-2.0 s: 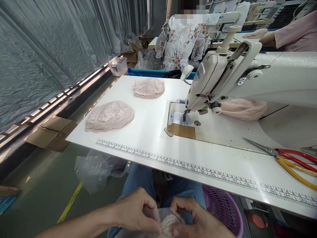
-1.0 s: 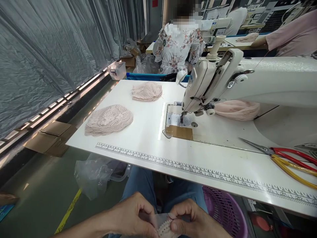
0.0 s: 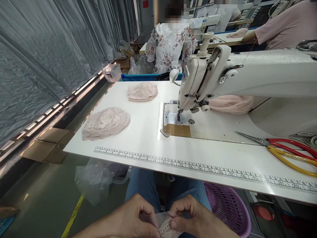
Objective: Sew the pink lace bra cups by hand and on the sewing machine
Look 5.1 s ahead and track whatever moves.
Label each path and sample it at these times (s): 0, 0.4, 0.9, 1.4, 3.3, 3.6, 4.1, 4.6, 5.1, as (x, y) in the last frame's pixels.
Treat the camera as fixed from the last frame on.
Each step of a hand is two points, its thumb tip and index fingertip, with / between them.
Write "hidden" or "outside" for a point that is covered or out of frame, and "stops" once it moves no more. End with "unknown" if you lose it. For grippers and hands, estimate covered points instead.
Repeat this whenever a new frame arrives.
pink lace bra cup with mesh lining: (166, 227) (168, 226) (168, 224) (162, 217) (150, 156) (135, 125) (147, 91) (143, 89) (142, 90)
left hand: outside/(158, 236) outside/(160, 235) outside/(163, 232) (153, 233)/(154, 228) unknown
right hand: (169, 225)/(169, 224) (171, 221)/(169, 221) (170, 225)/(170, 222) (163, 216)/(163, 224) (141, 140)/(147, 147) (140, 89)/(141, 95) (156, 76)/(158, 77) (139, 90)/(141, 90) (121, 111)/(128, 116)

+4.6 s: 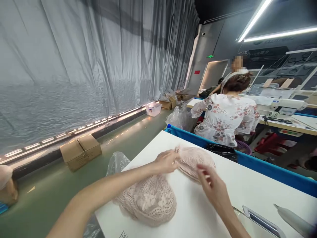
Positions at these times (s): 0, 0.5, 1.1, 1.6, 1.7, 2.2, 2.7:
pink lace cup piece: hidden (139, 188) (145, 191) (173, 236) outside outside outside
left hand: (180, 166)/(182, 160) (161, 202)/(164, 207) (143, 166)/(143, 168) unknown
right hand: (198, 171)/(198, 168) (173, 199)/(181, 214) (169, 203)/(180, 219) unknown

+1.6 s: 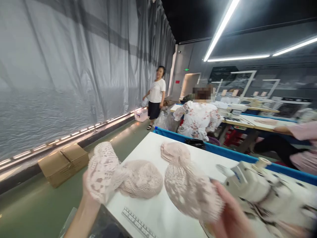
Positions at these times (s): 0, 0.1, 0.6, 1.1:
pink lace cup piece: (161, 192) (166, 198) (193, 230) (200, 226)

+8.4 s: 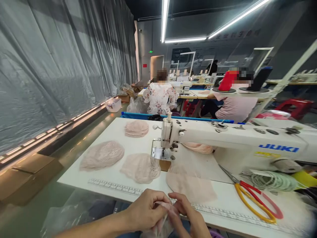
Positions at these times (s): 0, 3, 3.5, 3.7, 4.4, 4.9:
sheer pale pink mesh piece: (161, 223) (316, 236) (297, 212) outside outside outside
left hand: (171, 206)/(172, 212) (303, 222)/(284, 218) (275, 198)/(263, 199) (313, 206)/(292, 206) outside outside

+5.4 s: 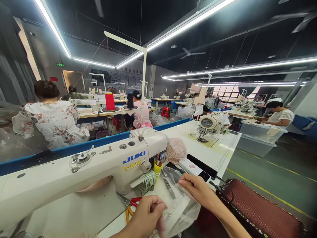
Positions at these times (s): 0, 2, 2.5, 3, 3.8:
sheer pale pink mesh piece: hidden hidden (84, 194) (91, 225) (90, 223)

